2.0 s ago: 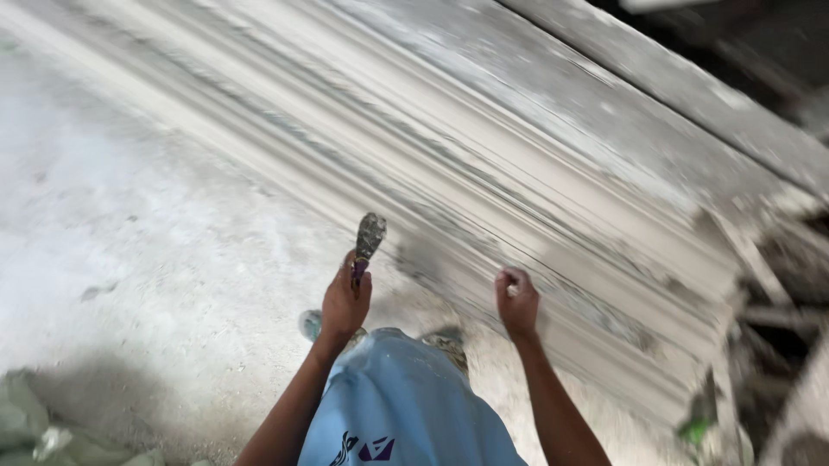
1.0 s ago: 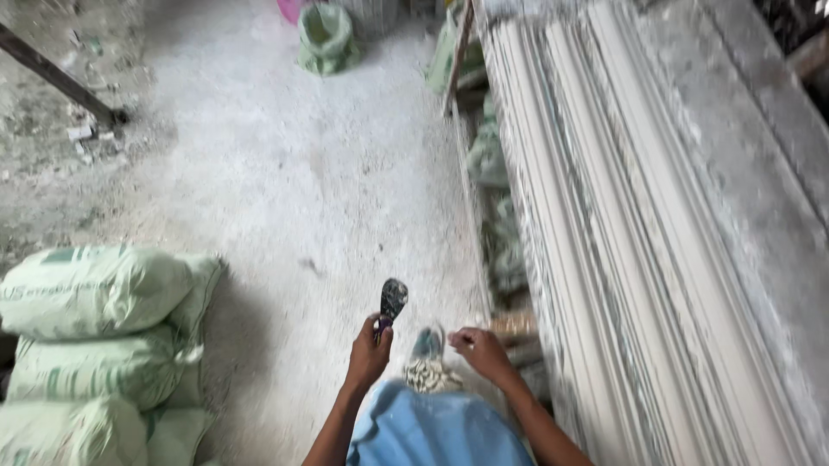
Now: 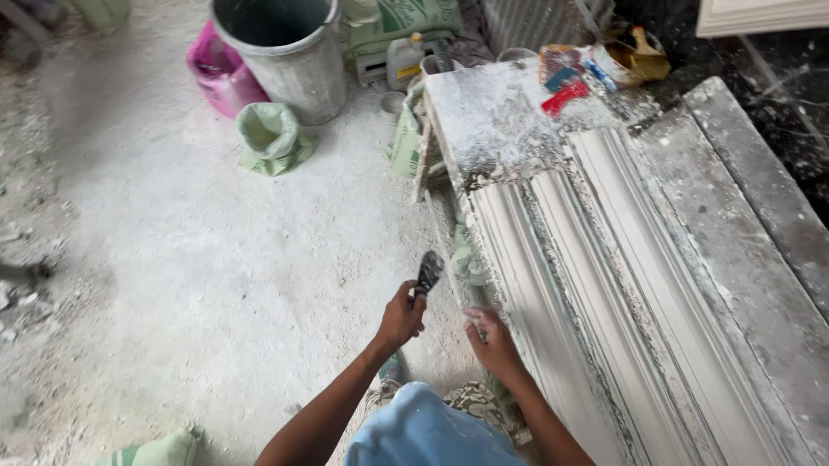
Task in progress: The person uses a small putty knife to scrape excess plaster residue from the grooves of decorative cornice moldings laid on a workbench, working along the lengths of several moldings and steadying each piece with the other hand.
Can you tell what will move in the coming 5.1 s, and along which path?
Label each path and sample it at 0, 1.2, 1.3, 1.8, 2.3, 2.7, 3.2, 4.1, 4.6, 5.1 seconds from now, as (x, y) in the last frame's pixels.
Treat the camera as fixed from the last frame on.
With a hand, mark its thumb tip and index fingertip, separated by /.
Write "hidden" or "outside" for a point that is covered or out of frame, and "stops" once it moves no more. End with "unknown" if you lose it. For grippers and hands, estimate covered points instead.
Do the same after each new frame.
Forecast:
small putty knife with purple handle: (425, 280) (524, 261) (526, 258) (543, 286) (528, 251) (519, 231) (528, 228) (516, 268) (511, 239) (520, 250)
left hand: (425, 296)/(420, 284) (508, 271)/(503, 262) (504, 257)/(508, 229) (520, 284)/(523, 277) (503, 252)/(512, 241) (491, 241)/(502, 233) (513, 220)/(508, 202) (495, 264)/(508, 256) (498, 214)/(514, 229) (514, 222)/(522, 245)
right hand: (467, 322)/(466, 309) (523, 291)/(531, 264) (526, 278)/(534, 257) (546, 300)/(546, 281) (526, 263)/(532, 247) (520, 249)/(524, 235) (519, 246)/(537, 242) (543, 415)/(556, 413) (547, 455)/outside (549, 452)/outside

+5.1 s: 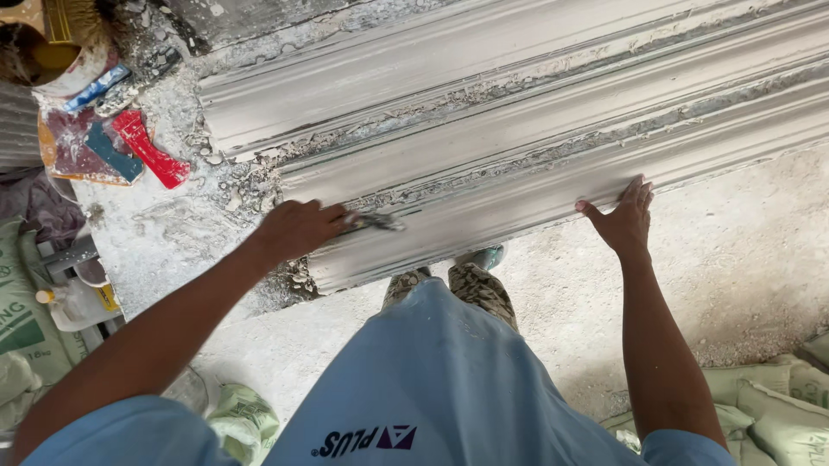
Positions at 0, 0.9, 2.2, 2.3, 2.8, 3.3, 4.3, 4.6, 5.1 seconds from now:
small putty knife with purple handle: (361, 221) (546, 173) (785, 96) outside outside outside outside outside outside
left hand: (325, 229)/(355, 219) (536, 181)/(531, 174) (763, 100)/(765, 93) (825, 85)/(820, 80) outside outside outside outside outside
right hand: (571, 203)/(646, 172) (566, 203)/(646, 171) (767, 133)/(815, 120) (784, 139)/(805, 129) outside outside outside outside outside

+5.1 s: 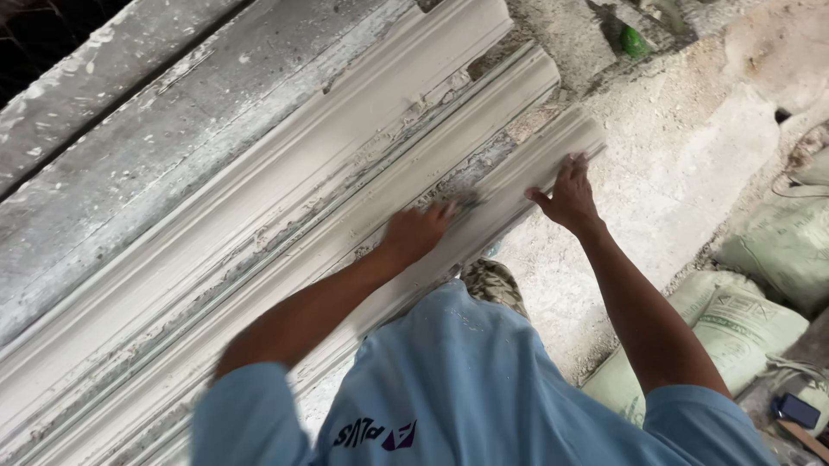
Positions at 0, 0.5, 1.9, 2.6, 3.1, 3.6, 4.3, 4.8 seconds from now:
small putty knife with purple handle: (455, 203) (508, 168) (573, 121) (394, 354) outside outside outside outside
left hand: (436, 224)/(448, 201) (496, 176)/(502, 162) (572, 134)/(568, 118) (419, 356)/(388, 360) outside outside outside outside
right hand: (516, 188)/(570, 144) (513, 191)/(570, 145) (522, 194)/(565, 152) (441, 273)/(453, 265) outside outside outside outside

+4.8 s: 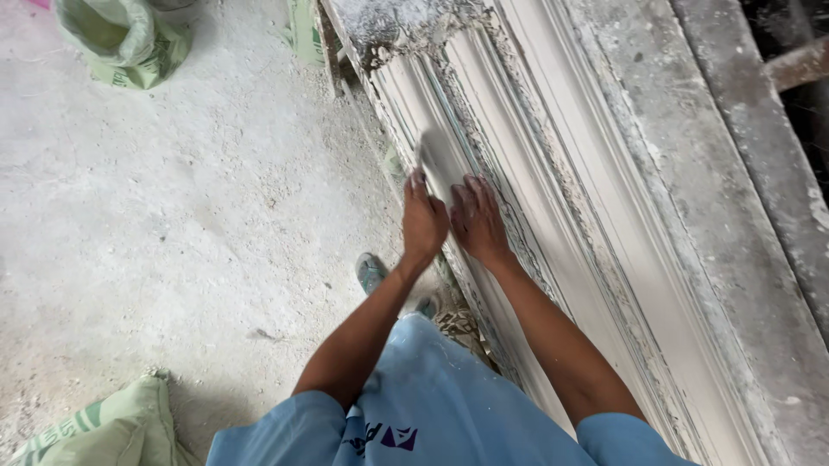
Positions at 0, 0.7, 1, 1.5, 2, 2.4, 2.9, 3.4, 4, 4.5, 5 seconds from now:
small putty knife with purple handle: (420, 162) (390, 111) (379, 89) (405, 195) (392, 155) (405, 176) (416, 199) (451, 254) (464, 276) (474, 285) (464, 270)
left hand: (434, 197)/(417, 164) (401, 144)/(391, 115) (389, 125)/(383, 101) (402, 223)/(393, 205) (364, 150)/(375, 154) (379, 169)/(386, 171) (393, 192)/(403, 198) (427, 247)/(434, 249) (435, 270)/(443, 272) (455, 281)/(464, 283) (444, 274)/(456, 275)
right hand: (452, 208)/(456, 182) (452, 213)/(457, 189) (450, 212)/(456, 189) (450, 213)/(454, 191) (451, 229)/(457, 210) (465, 318)/(493, 309) (482, 329)/(521, 333) (485, 332)/(520, 332) (487, 344)/(514, 329) outside (544, 465)/outside

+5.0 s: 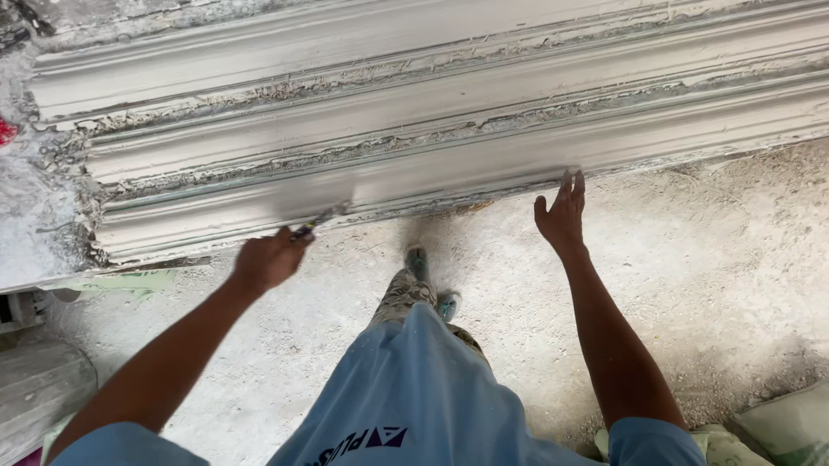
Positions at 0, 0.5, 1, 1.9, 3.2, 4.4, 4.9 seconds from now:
small putty knife with purple handle: (319, 220) (516, 190) (589, 173) (602, 173) (706, 147) (751, 149) (819, 135)
left hand: (315, 241)/(324, 228) (504, 210)/(509, 203) (583, 194)/(580, 187) (591, 203)/(593, 189) (705, 161)/(699, 156) (744, 175)/(741, 165) (811, 159)/(808, 150)
right hand: (535, 192)/(571, 157) (587, 202)/(606, 178) (656, 190)/(667, 166) (745, 149)/(770, 115) outside outside outside

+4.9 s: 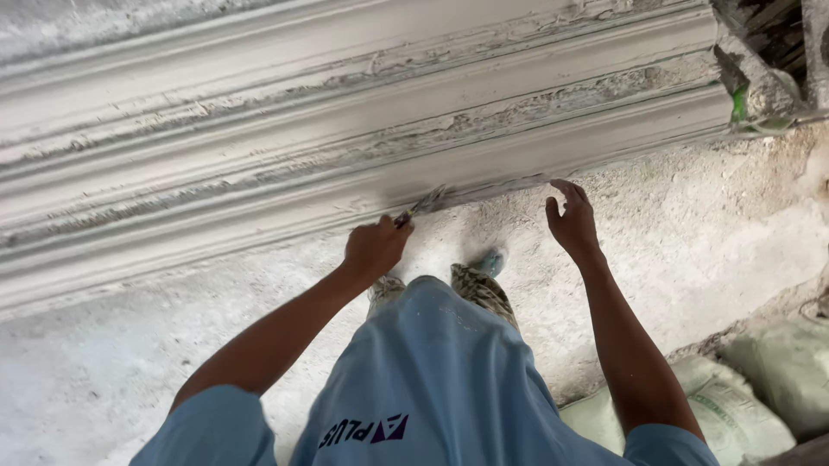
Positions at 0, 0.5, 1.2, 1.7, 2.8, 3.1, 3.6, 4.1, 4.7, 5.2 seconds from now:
small putty knife with purple handle: (416, 210) (435, 203) (488, 194) (505, 193) (524, 182) (636, 157) (675, 144) (577, 215) (486, 226) (351, 307)
left hand: (403, 237)/(411, 224) (434, 228)/(437, 218) (481, 219)/(488, 207) (496, 216)/(501, 205) (519, 205)/(522, 196) (645, 166)/(619, 173) (682, 149)/(657, 169) (574, 224)/(567, 195) (484, 241)/(505, 257) (354, 312)/(351, 314)
right hand: (546, 194)/(551, 175) (599, 150)/(643, 111) (598, 154)/(641, 114) (609, 152)/(641, 116) (681, 140)/(686, 114) (703, 135)/(729, 104) (720, 130)/(723, 106) (710, 167)/(703, 172) (645, 112)/(646, 98) (396, 248)/(392, 245)

